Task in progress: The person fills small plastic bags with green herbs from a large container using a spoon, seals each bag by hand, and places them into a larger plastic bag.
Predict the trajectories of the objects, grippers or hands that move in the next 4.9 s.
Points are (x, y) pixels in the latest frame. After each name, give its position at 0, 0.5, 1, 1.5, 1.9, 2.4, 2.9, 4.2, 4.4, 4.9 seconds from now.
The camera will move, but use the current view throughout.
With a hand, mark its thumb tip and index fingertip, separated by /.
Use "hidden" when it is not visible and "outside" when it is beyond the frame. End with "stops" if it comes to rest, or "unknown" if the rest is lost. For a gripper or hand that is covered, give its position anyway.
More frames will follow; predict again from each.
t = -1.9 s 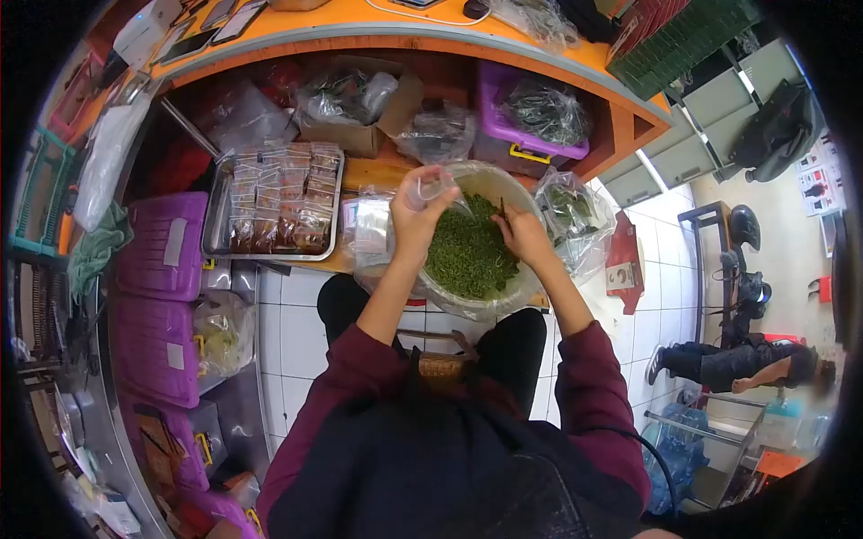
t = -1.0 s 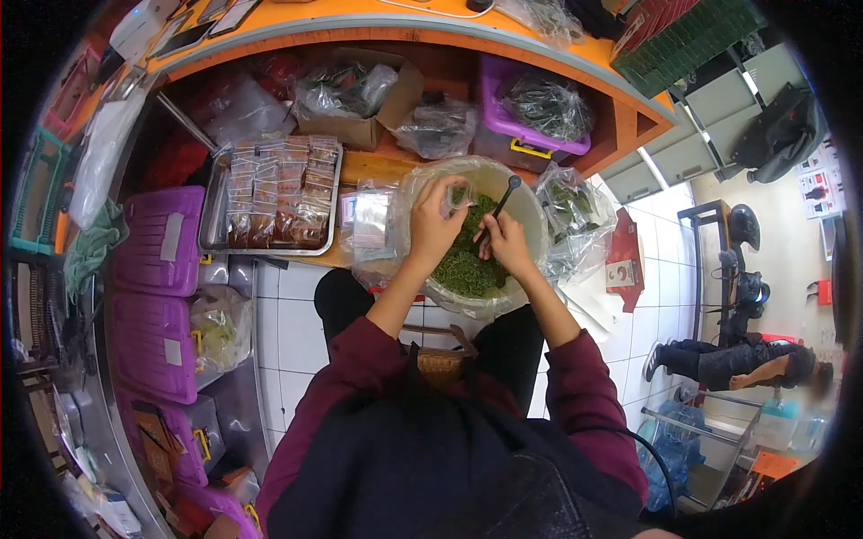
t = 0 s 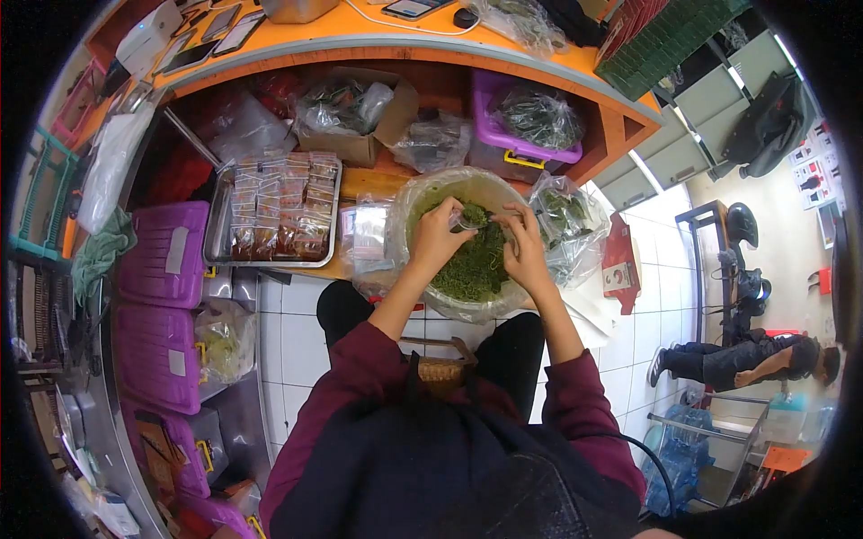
black long-handled spoon: (510, 236) (458, 264) stops
small clear zip bag: (471, 218) (470, 224) (467, 226) (552, 211) hidden hidden hidden hidden hidden hidden
small clear zip bag: hidden hidden hidden hidden (466, 230) (480, 225) (486, 230) (477, 213) (469, 194) (462, 205)
left hand: (474, 230)/(460, 209) (469, 212)/(470, 208) (461, 211)/(461, 208) (456, 212)/(456, 193) (471, 217)/(471, 201) (466, 214)/(469, 214) (478, 228)/(475, 219) (486, 232)/(487, 201) (463, 205)/(452, 180) (453, 199)/(451, 188)
right hand: (506, 241)/(497, 221) (491, 213)/(493, 205) (476, 216)/(479, 212) (572, 212)/(576, 199) (501, 231)/(523, 206) (493, 239)/(502, 227) (491, 245)/(496, 246) (489, 206)/(495, 218) (488, 205)/(481, 204) (493, 207)/(482, 193)

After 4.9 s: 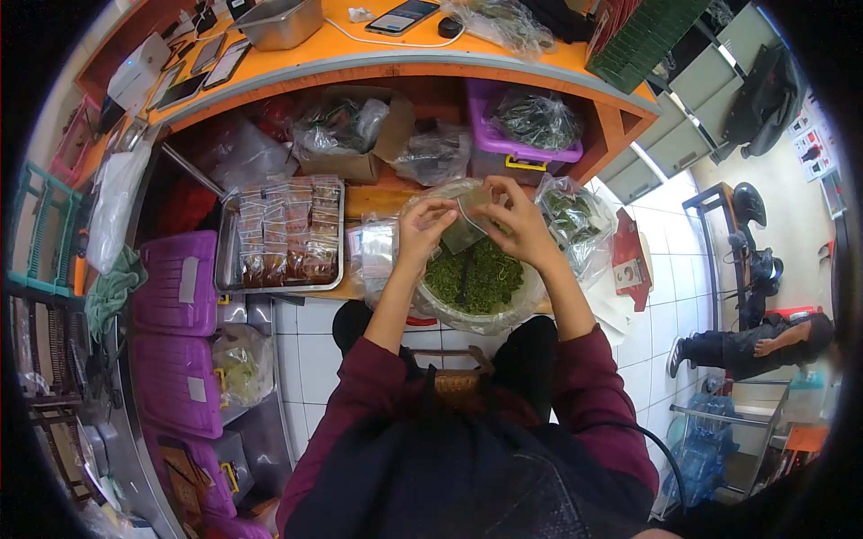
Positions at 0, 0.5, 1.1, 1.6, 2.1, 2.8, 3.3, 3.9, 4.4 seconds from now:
black long-handled spoon: (465, 275) (465, 275) (463, 253) (467, 234) (487, 222) (490, 217) (472, 279) stops
small clear zip bag: (464, 221) (468, 235) (443, 214) (435, 215) (452, 221) (465, 233) (473, 237) (480, 243) (496, 240)
left hand: (455, 215)/(452, 205) (477, 261)/(478, 227) (461, 220)/(443, 196) (455, 214)/(439, 202) (466, 223)/(454, 210) (475, 245)/(461, 226) (480, 248)/(462, 223) (465, 227)/(464, 222) (471, 236)/(473, 219)
right hand: (495, 221)/(482, 209) (497, 244)/(475, 237) (481, 265)/(456, 258) (462, 235)/(458, 231) (475, 238)/(475, 247) (497, 225)/(499, 213) (489, 253)/(485, 236) (494, 227)/(496, 223) (508, 225)/(506, 222)

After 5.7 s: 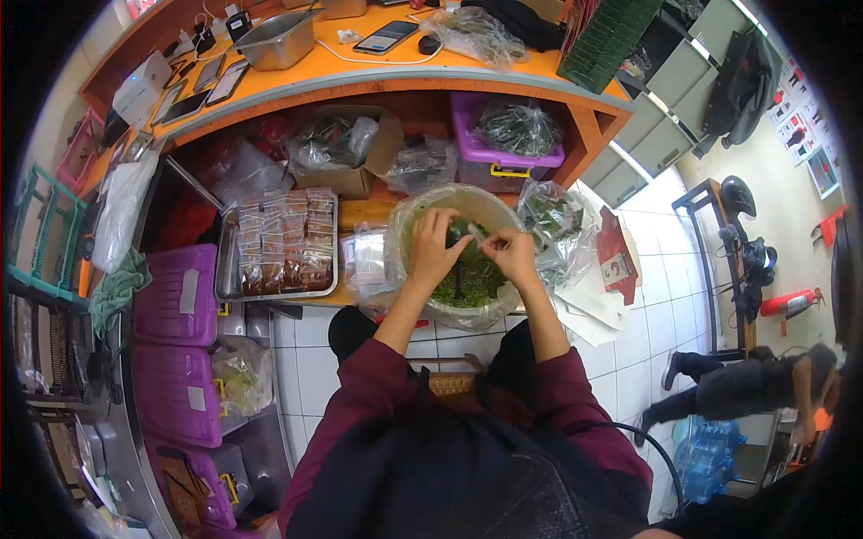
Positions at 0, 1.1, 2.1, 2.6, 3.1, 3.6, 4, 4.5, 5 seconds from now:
black long-handled spoon: (458, 276) (458, 276) (460, 224) (468, 226) (523, 194) (503, 229) (485, 244) (464, 261) (444, 276)
small clear zip bag: (473, 234) (457, 231) (422, 211) (433, 215) (448, 226) (455, 228) (457, 229) (461, 232) (460, 235)
left hand: (469, 229)/(461, 220) (455, 229)/(451, 216) (433, 212)/(424, 194) (439, 220)/(438, 203) (451, 232)/(454, 213) (454, 239)/(452, 213) (461, 245)/(453, 209) (463, 237)/(456, 220) (449, 221)/(450, 219)
right hand: (483, 248)/(486, 242) (472, 232)/(481, 234) (455, 230)/(448, 226) (462, 236)/(460, 245) (530, 185)/(520, 185) (498, 240)/(488, 214) (469, 231)/(469, 223) (476, 237)/(472, 226) (475, 219)/(475, 221)

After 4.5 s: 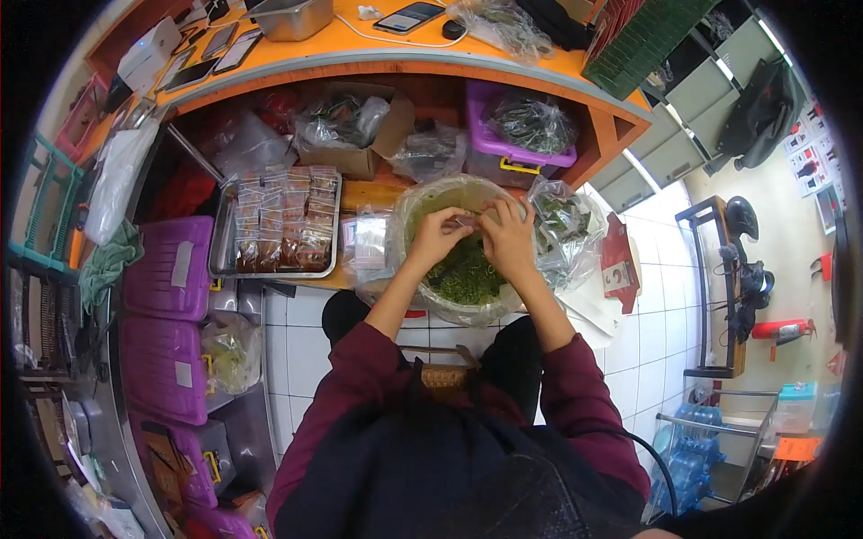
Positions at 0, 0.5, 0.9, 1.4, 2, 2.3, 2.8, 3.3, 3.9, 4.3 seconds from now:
black long-handled spoon: (479, 243) (464, 250) stops
large clear bag of herb packets: (568, 229) (568, 229) (568, 229) (568, 229) (568, 229) (558, 225) (568, 235) (550, 241) (598, 231) (572, 255)
left hand: (471, 231)/(465, 213) (459, 214)/(460, 212) (460, 215)/(460, 213) (470, 219)/(468, 221) (473, 221)/(475, 210) (439, 263)/(476, 247) (570, 218)/(571, 206) (545, 186)/(536, 184) (584, 148)/(588, 158) (565, 185)/(561, 175)
right hand: (485, 233)/(482, 221) (486, 215)/(486, 217) (483, 215)/(483, 215) (510, 231)/(500, 220) (559, 236)/(584, 210) (545, 244)/(561, 217) (589, 255)/(624, 253) (585, 271)/(587, 268) (637, 269)/(639, 261) (606, 294)/(614, 290)

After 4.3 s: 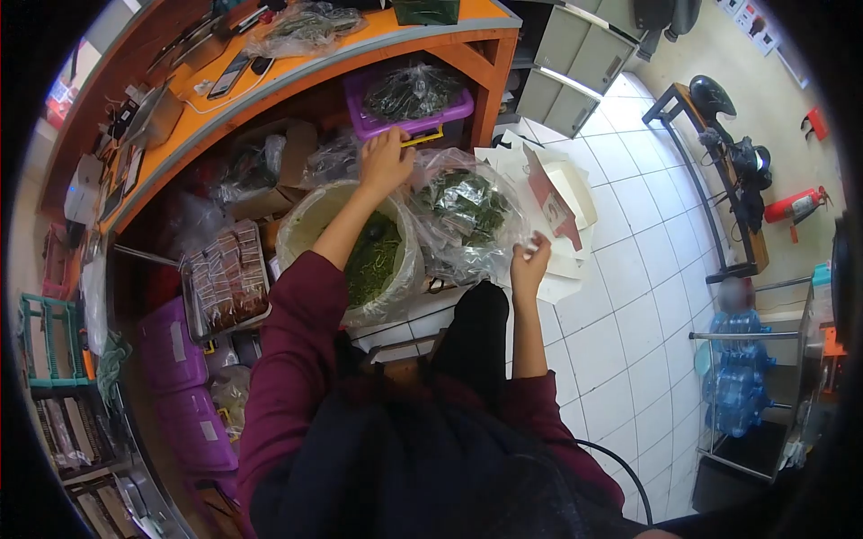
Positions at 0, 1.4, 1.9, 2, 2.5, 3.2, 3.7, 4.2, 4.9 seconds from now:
labeled pack of zip bags: hidden (269, 264) (255, 353) (242, 362) (279, 373) (242, 289) (288, 279) stops
stack of empty zip bags: hidden hidden hidden hidden (293, 350) (342, 257) (344, 235) (256, 327) (305, 345)
left hand: (411, 148)/(405, 139) (289, 268)/(268, 266) (235, 363)/(269, 329) (235, 369)/(267, 333) (283, 365)/(311, 346) (243, 301)/(242, 286) (251, 299)/(241, 288) (271, 335)/(278, 318) (275, 358)/(288, 312)
right hand: (524, 241)/(535, 232) (454, 334)/(452, 328) (250, 336)/(225, 317) (266, 330)/(243, 325) (291, 368)/(280, 352) (364, 242)/(364, 238) (365, 238)/(369, 235) (288, 368)/(268, 342) (299, 349)/(292, 318)

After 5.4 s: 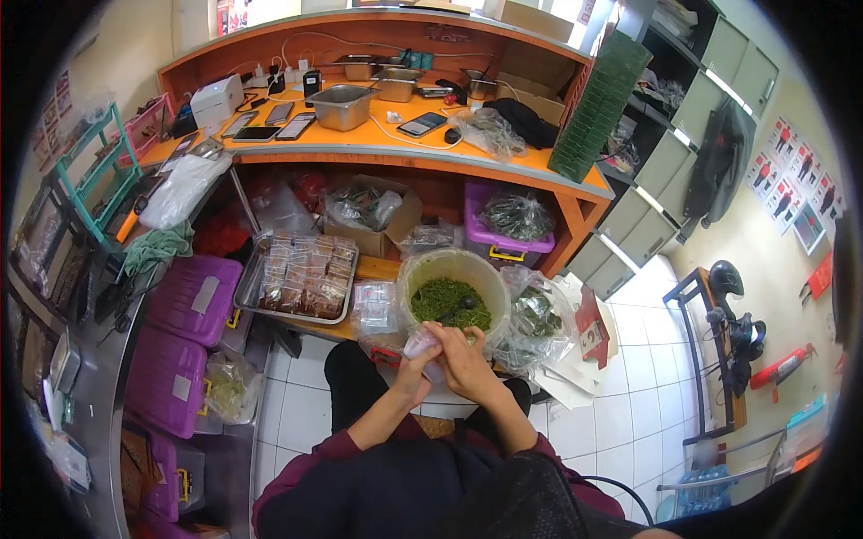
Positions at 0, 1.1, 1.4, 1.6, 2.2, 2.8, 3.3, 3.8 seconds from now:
stack of empty zip bags: (422, 346) (441, 434) (439, 429) (440, 426) (432, 423) (451, 342) (440, 356) (443, 343)
small clear zip bag: hidden hidden hidden hidden (466, 399) (476, 353) (456, 364) (468, 339)
left hand: (436, 344)/(438, 328) (442, 432)/(452, 429) (449, 434)/(456, 430) (452, 429)/(456, 425) (448, 428)/(455, 420) (473, 342)/(470, 340) (456, 359)/(450, 366) (458, 342)/(449, 343)
right hand: (441, 359)/(430, 324) (455, 422)/(450, 416) (458, 413)/(457, 404) (461, 416)/(468, 404) (483, 390)/(481, 396) (475, 356)/(480, 356) (454, 367)/(452, 371) (478, 338)/(483, 343)

